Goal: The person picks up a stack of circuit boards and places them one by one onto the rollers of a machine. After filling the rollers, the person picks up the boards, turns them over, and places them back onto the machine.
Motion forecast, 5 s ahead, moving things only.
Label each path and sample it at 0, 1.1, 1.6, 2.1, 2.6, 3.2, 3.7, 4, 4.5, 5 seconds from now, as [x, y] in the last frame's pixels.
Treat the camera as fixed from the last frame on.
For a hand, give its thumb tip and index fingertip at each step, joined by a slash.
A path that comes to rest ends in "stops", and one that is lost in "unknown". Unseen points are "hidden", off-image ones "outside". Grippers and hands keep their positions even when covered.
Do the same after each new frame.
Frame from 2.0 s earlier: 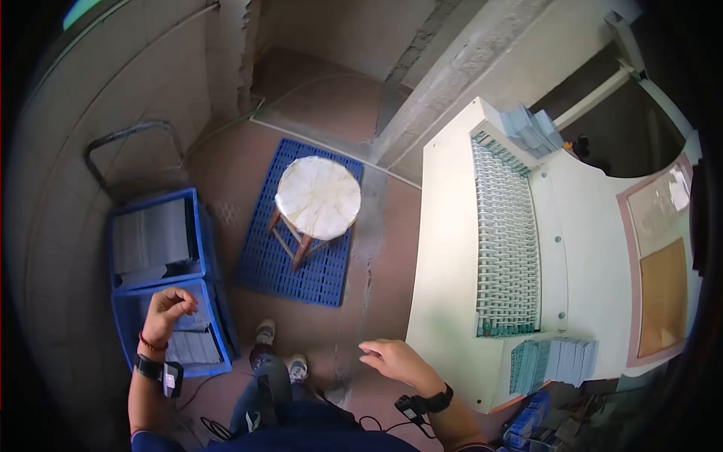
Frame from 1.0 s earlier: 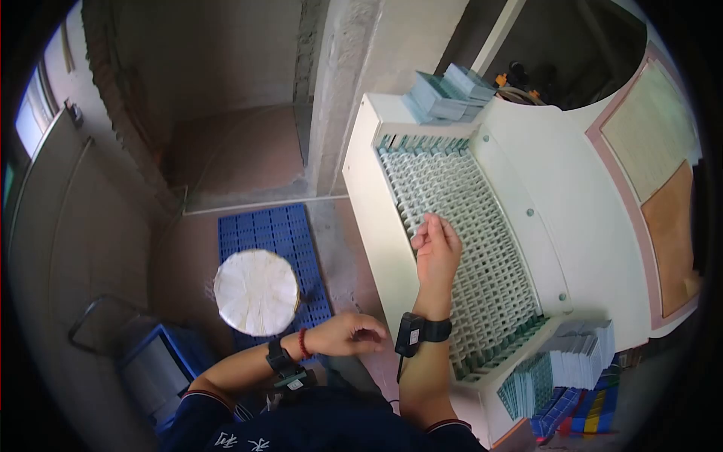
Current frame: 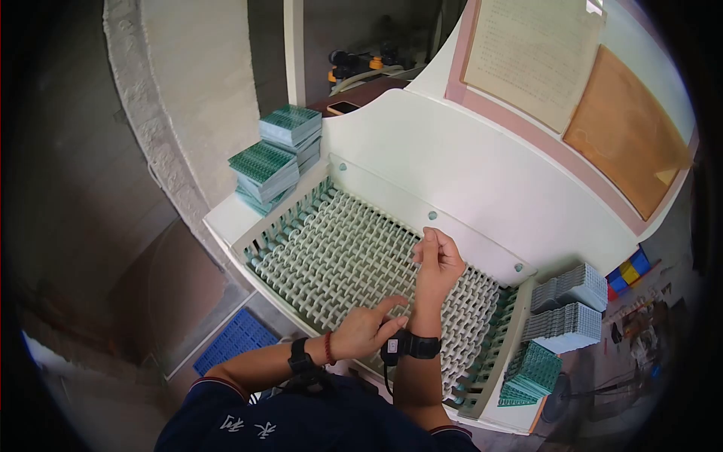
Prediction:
stack of green circuit boards: [262, 163] [262, 163] [262, 163] [262, 163] [262, 163] [255, 160] [257, 161] [255, 159] [255, 180] [236, 214]
left hand: [402, 323]/[399, 300] [276, 298]/[289, 295] [292, 177]/[302, 155] [263, 154]/[272, 140] [219, 164]/[225, 157] [218, 190]/[223, 189] [231, 212]/[238, 214] [235, 218]/[242, 220] [240, 196]/[252, 188] [211, 209]/[223, 196]
right hand: [429, 232]/[425, 229] [364, 205]/[361, 205] [228, 269]/[238, 239] [229, 261]/[233, 236] [249, 214]/[260, 197] [250, 194]/[278, 146] [252, 189]/[279, 146] [249, 189]/[277, 146] [243, 217]/[270, 168] [242, 232]/[255, 220]

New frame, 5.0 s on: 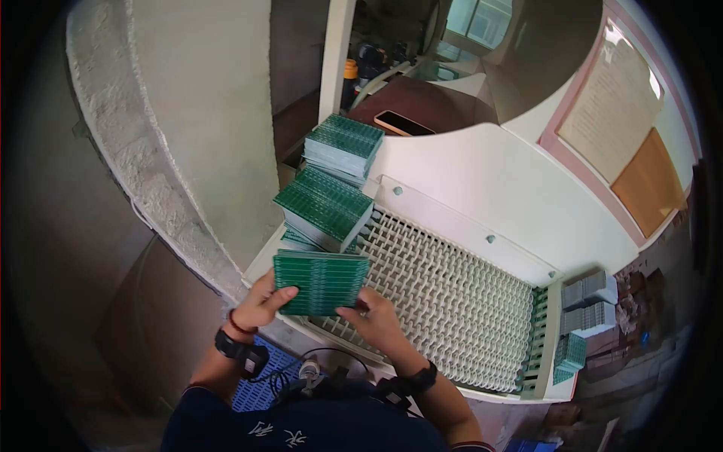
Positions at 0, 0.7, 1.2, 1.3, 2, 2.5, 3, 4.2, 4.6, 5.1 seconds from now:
stack of green circuit boards: [320, 282] [293, 280] [388, 332] [393, 336] [349, 343] [360, 336] [367, 331] [419, 337] [423, 341] [417, 347]
green circuit board: hidden hidden hidden hidden [401, 307] [411, 249] stops
green circuit board: hidden hidden hidden hidden hidden hidden [433, 320] [447, 287] stops
green circuit board: hidden hidden hidden hidden hidden hidden hidden hidden [464, 340] [519, 321]
left hand: [294, 289]/[301, 265] [276, 285]/[277, 264] [366, 335]/[380, 321] [373, 337]/[386, 324] [325, 344]/[338, 331] [344, 336]/[351, 324] [349, 331]/[355, 322] [405, 334]/[411, 329] [402, 329]/[414, 330] [398, 339]/[408, 337]
right hand: [342, 307]/[351, 287] [321, 304]/[329, 292] [398, 365]/[397, 354] [407, 363]/[408, 355] [418, 328]/[414, 335] [395, 345]/[391, 350] [448, 334]/[448, 336] [433, 361]/[432, 360] [461, 354]/[458, 354] [524, 334]/[530, 332]

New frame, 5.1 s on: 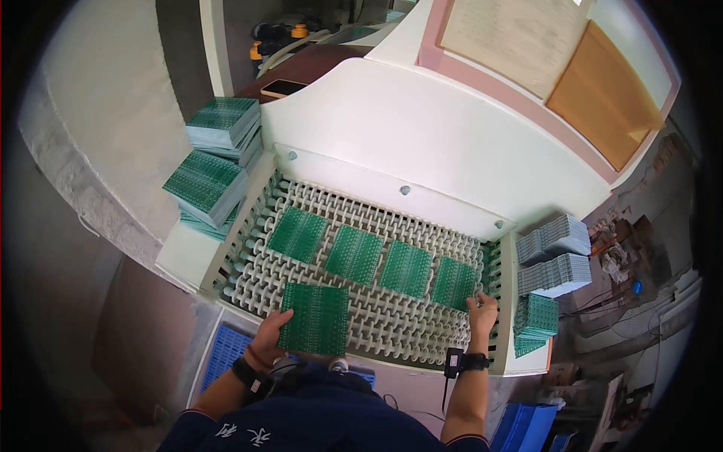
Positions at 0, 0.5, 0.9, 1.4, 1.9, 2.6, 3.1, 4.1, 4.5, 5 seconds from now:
stack of green circuit boards: [314, 319] [288, 314] [247, 310] [257, 306] [261, 301] [301, 314] [266, 300] hidden hidden hidden
green circuit board: [454, 284] [420, 252] [420, 252] [420, 252] [420, 252] [420, 252] [420, 252] [420, 252] hidden hidden
green circuit board: hidden hidden [310, 278] [304, 201] stops
green circuit board: hidden hidden hidden hidden [337, 285] [352, 218] stops
green circuit board: hidden hidden hidden hidden hidden hidden [455, 302] [439, 266] stops
stack of green circuit boards: hidden hidden hidden hidden hidden hidden hidden [180, 183] [181, 181] [213, 223]
left hand: [290, 310]/[304, 308] [264, 307]/[276, 305] [223, 308]/[241, 301] [238, 305]/[249, 296] [244, 297]/[255, 293] [280, 311]/[291, 306] [255, 298]/[264, 289] [218, 285]/[217, 267] [205, 270]/[208, 256] [221, 240]/[236, 226]
right hand: [471, 298]/[480, 294] [327, 335]/[327, 336] [322, 298]/[321, 303] [295, 314]/[295, 317] [372, 301]/[369, 306] [335, 332]/[334, 331] [477, 316]/[478, 316] [201, 233]/[224, 160] [202, 222]/[218, 159] [234, 286]/[266, 223]

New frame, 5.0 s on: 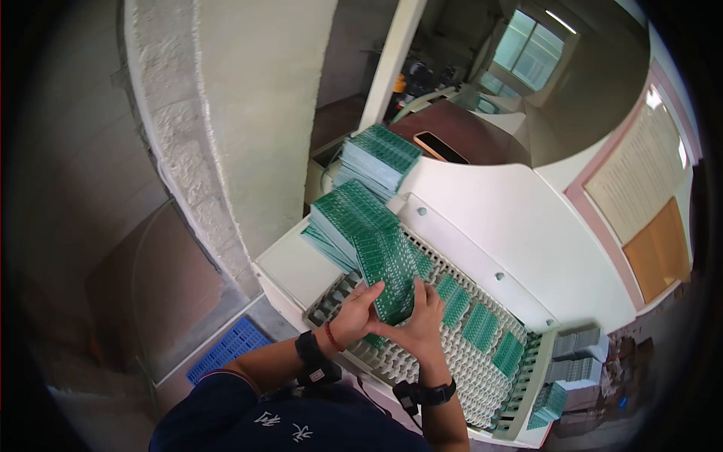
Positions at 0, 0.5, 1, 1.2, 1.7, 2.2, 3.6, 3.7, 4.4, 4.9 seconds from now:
stack of green circuit boards: [386, 269] [381, 339] [382, 345] [394, 347] [400, 354] [408, 358] hidden hidden hidden hidden
green circuit board: hidden [419, 336] [459, 298] stops
green circuit board: hidden hidden hidden hidden [471, 356] hidden [493, 324] stops
green circuit board: hidden hidden hidden hidden hidden [483, 356] [522, 346] stops
green circuit board: hidden hidden hidden hidden hidden hidden [387, 331] [389, 330] [400, 319] [428, 273]
green circuit board: hidden hidden hidden hidden hidden hidden [434, 356] [435, 356] [451, 338] [451, 338]
green circuit board: hidden hidden hidden hidden hidden hidden hidden hidden [499, 384] [505, 366]
left hand: [379, 284]/[394, 275] [368, 334]/[378, 329] [364, 341]/[373, 336] [379, 343]/[387, 338] [381, 350]/[391, 345] [386, 353]/[398, 349] [373, 329]/[370, 313] [373, 329]/[374, 301] [379, 347]/[391, 320] [379, 353]/[389, 325]
right hand: [373, 328]/[423, 281] [430, 358]/[426, 361] [425, 365]/[429, 364] [424, 369]/[419, 372] [472, 374]/[475, 374] [482, 376]/[477, 377] [433, 371]/[429, 375] [436, 372]/[433, 377] [504, 399]/[502, 399] [462, 378]/[473, 369]

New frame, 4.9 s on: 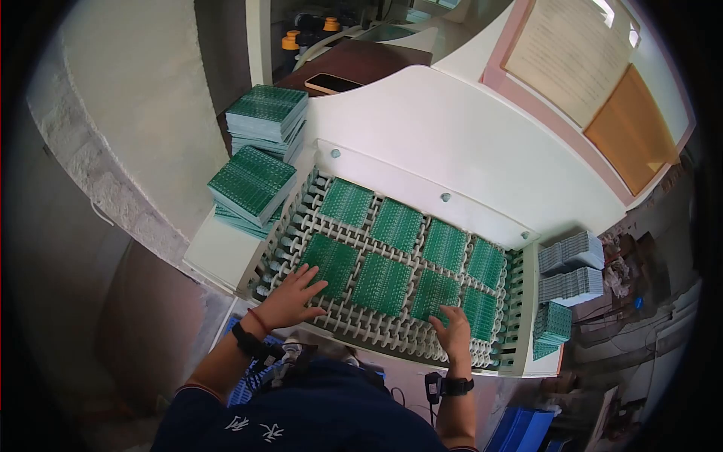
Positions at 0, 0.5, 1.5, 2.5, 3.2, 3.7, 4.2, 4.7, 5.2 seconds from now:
stack of green circuit boards: hidden [236, 182] [265, 221] [280, 311] [292, 304] [323, 311] [335, 319] [346, 319] [342, 320]
green circuit board: hidden hidden hidden [297, 286] [322, 221] stops
green circuit board: hidden hidden hidden hidden [329, 298] [379, 246] stops
green circuit board: hidden hidden hidden hidden hidden hidden [439, 305] [443, 283] [443, 283]
green circuit board: hidden hidden hidden hidden hidden hidden hidden [417, 313] [486, 303]
left hand: [323, 315]/[325, 282] [286, 327]/[287, 301] [275, 263]/[287, 240] [261, 319]/[275, 306] [284, 314]/[294, 303] [307, 319]/[315, 308] [313, 325]/[325, 313] [328, 327]/[337, 315] [314, 328]/[327, 317]
right hand: [433, 320]/[444, 308] [282, 285]/[311, 212] [289, 270]/[320, 205] [363, 308]/[361, 310] [386, 316]/[382, 320] [365, 330]/[365, 329] [456, 322]/[460, 320] [429, 330]/[426, 329] [491, 318]/[499, 316]

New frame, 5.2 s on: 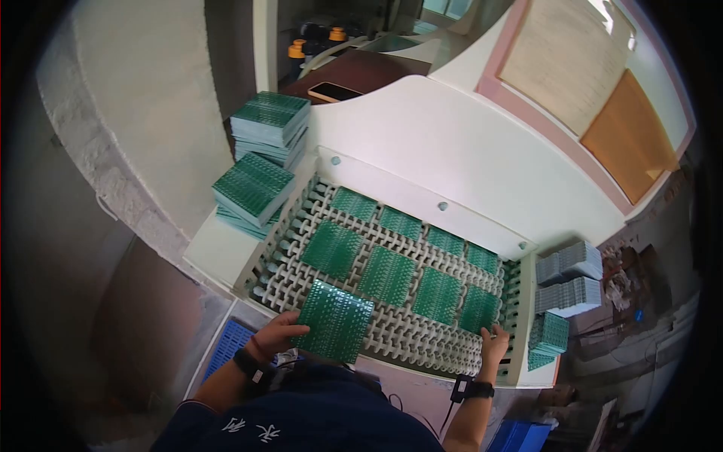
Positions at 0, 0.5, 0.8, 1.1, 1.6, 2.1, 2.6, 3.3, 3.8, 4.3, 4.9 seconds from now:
green circuit board: [479, 311] [451, 284] stops
green circuit board: hidden hidden [305, 291] [312, 291] [324, 236] stops
green circuit board: hidden hidden [346, 313] [348, 297] stops
stack of green circuit boards: [253, 184] [253, 184] [253, 184] [253, 184] [253, 184] [248, 184] [248, 185] [324, 278] [269, 251] [222, 242] [321, 277]
left hand: [307, 328]/[320, 319] [303, 320]/[313, 312] [294, 303]/[290, 284] [304, 320]/[305, 284] [295, 273]/[282, 242] [247, 217]/[233, 196] [233, 206]/[240, 217] [284, 298]/[291, 306] [237, 260]/[234, 227] [202, 246]/[194, 231] [295, 267]/[312, 265]
right hand: [486, 328]/[494, 326] [360, 337]/[358, 340] [388, 336]/[386, 343] [437, 342]/[432, 345] [417, 336]/[423, 329] [407, 335]/[412, 327] [404, 340]/[408, 333] [375, 294]/[359, 292] [282, 264]/[285, 244] [229, 253]/[236, 236] [337, 279]/[329, 282]

